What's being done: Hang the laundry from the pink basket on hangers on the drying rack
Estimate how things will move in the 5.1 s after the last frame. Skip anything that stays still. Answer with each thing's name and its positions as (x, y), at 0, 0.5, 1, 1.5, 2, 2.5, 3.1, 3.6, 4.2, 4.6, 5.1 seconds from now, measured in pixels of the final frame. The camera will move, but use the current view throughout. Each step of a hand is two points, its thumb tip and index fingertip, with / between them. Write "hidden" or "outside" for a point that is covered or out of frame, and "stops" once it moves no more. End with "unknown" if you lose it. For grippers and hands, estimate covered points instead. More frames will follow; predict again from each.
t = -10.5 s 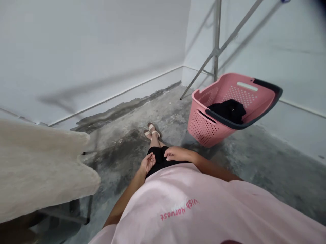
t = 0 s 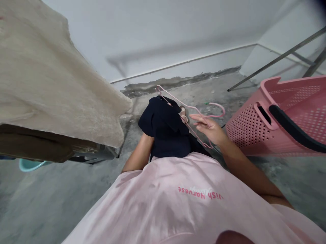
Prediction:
dark navy garment: hidden (174, 129) (178, 104) (172, 88) (174, 104) (148, 125) (162, 128) (168, 134) (187, 106) (212, 98) (179, 120)
pink wire hanger: (193, 117) (204, 113) (192, 78) (194, 73) (217, 70) (196, 107) (193, 135) (199, 124) (203, 90) (191, 81) (176, 91)
right hand: (193, 127)/(189, 119) (197, 114)/(197, 117) (181, 59)/(177, 58) (190, 28)/(182, 22) (205, 46)/(197, 44) (204, 94)/(196, 98) (197, 143)/(193, 144) (194, 103)/(194, 111) (207, 62)/(197, 76) (185, 65)/(188, 76) (167, 82)/(176, 86)

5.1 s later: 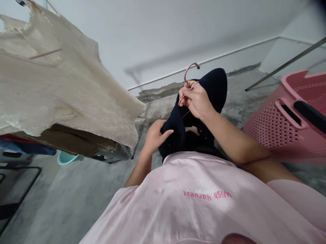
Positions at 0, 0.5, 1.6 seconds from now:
dark navy garment: (191, 119) (184, 125) (161, 120)
pink wire hanger: (187, 91) (182, 102) (150, 85)
left hand: (173, 129)/(170, 122) (172, 139)/(173, 129) (148, 122)/(147, 111)
right hand: (179, 84)/(187, 87) (180, 101)/(183, 102) (184, 116)/(182, 110)

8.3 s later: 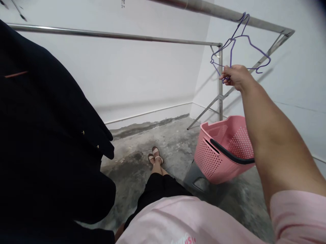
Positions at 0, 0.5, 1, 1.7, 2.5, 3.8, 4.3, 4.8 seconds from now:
purple wire hanger: (244, 53) (236, 56) (176, 121) (157, 187) (158, 185) (163, 170) (160, 174) (159, 175)
right hand: (226, 65)/(222, 74) (227, 62)/(225, 68) (173, 164)/(179, 166) (169, 194)/(170, 191) (170, 193)/(171, 192) (162, 182)/(163, 188) (160, 190)/(162, 192) unknown

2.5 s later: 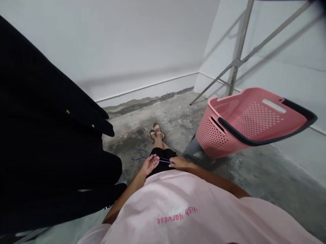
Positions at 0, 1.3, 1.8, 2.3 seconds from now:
purple wire hanger: (159, 160) (163, 148) (160, 151) (159, 151)
right hand: (169, 166)/(171, 165) (162, 158)/(163, 162) (161, 165)/(162, 166) unknown

